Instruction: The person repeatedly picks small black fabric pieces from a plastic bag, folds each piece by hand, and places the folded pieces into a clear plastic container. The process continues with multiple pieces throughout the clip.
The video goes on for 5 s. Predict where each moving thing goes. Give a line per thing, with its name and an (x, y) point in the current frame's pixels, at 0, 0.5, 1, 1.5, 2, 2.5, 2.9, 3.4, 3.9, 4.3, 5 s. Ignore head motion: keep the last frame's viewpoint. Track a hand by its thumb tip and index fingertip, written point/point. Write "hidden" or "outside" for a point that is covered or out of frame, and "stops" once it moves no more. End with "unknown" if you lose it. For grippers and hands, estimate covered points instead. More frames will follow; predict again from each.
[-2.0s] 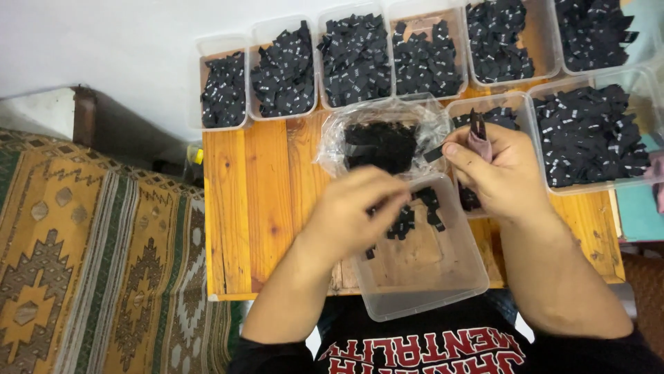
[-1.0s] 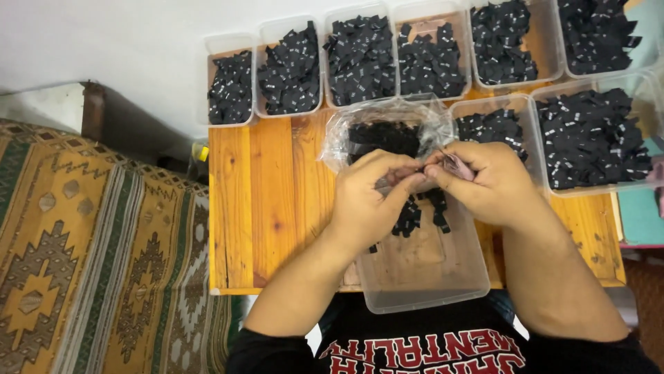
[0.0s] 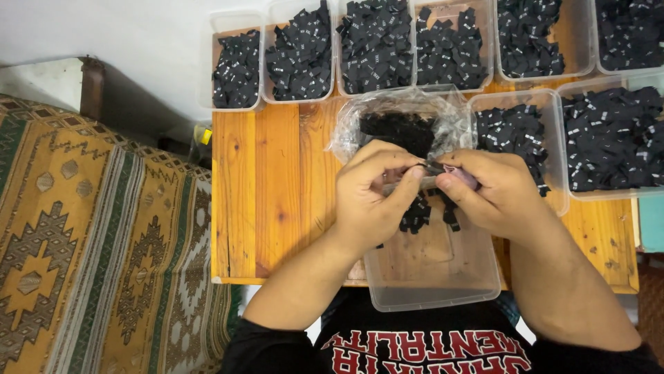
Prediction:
pink thread snips: (458, 175) (456, 174) (459, 173) (458, 173) (459, 175) (466, 167) (473, 163) (453, 161) (449, 169) stops
small black fabric label: (427, 166) (426, 166) (428, 165) (427, 166) (427, 167) (420, 160) (412, 156) (415, 155) (423, 161) stops
left hand: (420, 169)/(419, 163) (421, 169)/(421, 163) (419, 168)/(421, 163) (420, 170)/(422, 163) (419, 169)/(421, 164) (416, 159)/(421, 153) (414, 160)/(421, 142) (410, 162)/(404, 155) stops
right hand: (441, 177)/(437, 173) (438, 175)/(435, 174) (442, 172)/(436, 175) (441, 173)/(436, 171) (440, 174)/(437, 173) (447, 166)/(446, 165) (445, 170)/(444, 152) (447, 163)/(438, 156) (438, 173)/(435, 171) (437, 171)/(434, 174) (438, 167)/(435, 175)

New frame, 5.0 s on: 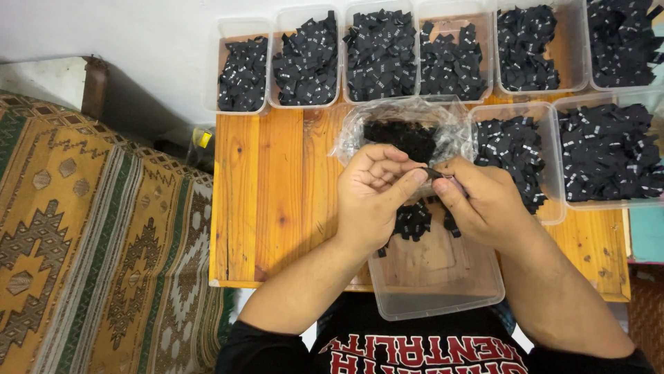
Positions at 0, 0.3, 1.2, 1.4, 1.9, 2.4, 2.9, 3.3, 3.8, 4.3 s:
pink thread snips: (451, 180) (453, 174) (516, 156) (603, 135) outside (554, 154) (481, 181) (487, 176) stops
small black fabric label: (430, 171) (430, 168) (466, 162) hidden hidden hidden hidden hidden hidden hidden
left hand: (423, 175)/(404, 158) (422, 172)/(404, 157) (440, 204)/(447, 201) (425, 226)/(442, 214) (418, 230)/(408, 240) (452, 216)/(467, 204) (434, 174)/(429, 151) (449, 183)/(441, 154) (439, 176)/(431, 168) (449, 183)/(447, 171)
right hand: (439, 175)/(435, 183) (449, 175)/(444, 182) (483, 160)/(485, 164) (566, 133)/(565, 139) (654, 118)/outside (519, 151)/(522, 129) (449, 185)/(453, 170) (455, 179)/(457, 174) (458, 176)/(460, 164) (455, 182)/(456, 176)

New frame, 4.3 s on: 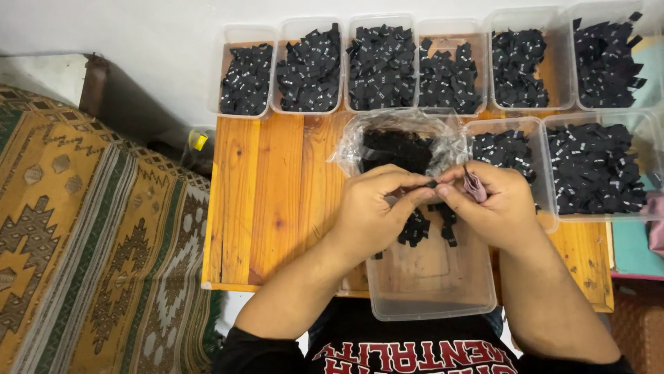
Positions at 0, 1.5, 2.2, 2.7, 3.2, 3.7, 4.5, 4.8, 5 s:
pink thread snips: (473, 185) (450, 184) stops
small black fabric label: (432, 184) (422, 173) (428, 176) (428, 173) (429, 176) stops
left hand: (434, 187)/(433, 176) (418, 173)/(420, 164) (426, 179)/(428, 173) (423, 177)/(426, 169) (423, 177)/(425, 169) (426, 179)/(428, 173) (421, 179)/(424, 173) (426, 181)/(428, 174) (428, 180)/(429, 175)

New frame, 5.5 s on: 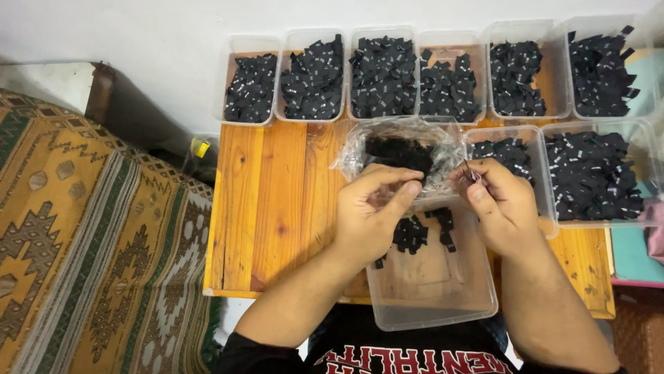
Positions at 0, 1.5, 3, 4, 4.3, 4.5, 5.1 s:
pink thread snips: (472, 178) (453, 196) (452, 201) (452, 202) (471, 192) (475, 190) (478, 192)
small black fabric label: (420, 181) (426, 186) (432, 195) (432, 197) (429, 190) (432, 193) (438, 192)
left hand: (421, 184)/(422, 176) (422, 186)/(425, 176) (427, 195)/(428, 189) (428, 196)/(431, 191) (421, 193)/(428, 185) (411, 194)/(430, 188) (435, 200)/(437, 185)
right hand: (471, 178)/(454, 176) (441, 198)/(437, 199) (439, 204)/(436, 208) (442, 202)/(441, 213) (446, 197)/(451, 186) (448, 192)/(448, 183) (441, 192)/(447, 188)

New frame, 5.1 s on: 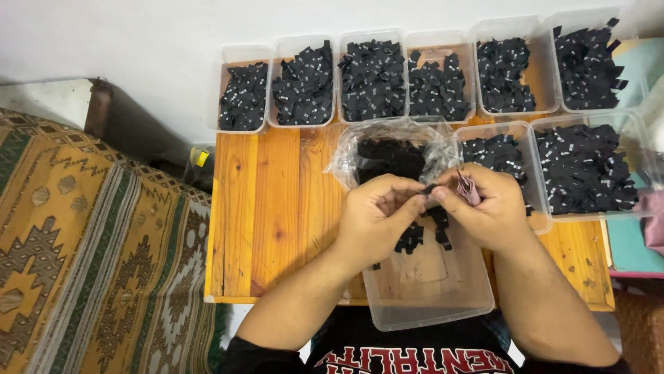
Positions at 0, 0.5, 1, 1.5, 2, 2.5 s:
pink thread snips: (468, 188) (468, 185) (480, 179) (478, 183) (474, 186) (472, 184)
left hand: (425, 198)/(426, 183) (364, 86)/(362, 71) (410, 240)/(414, 236) (412, 244)/(407, 245) (405, 246)/(416, 245) (422, 213)/(429, 194)
right hand: (432, 190)/(437, 185) (445, 187)/(449, 171) (463, 179)/(456, 168) (459, 184)/(457, 177) (451, 189)/(451, 182) (447, 187)/(449, 175)

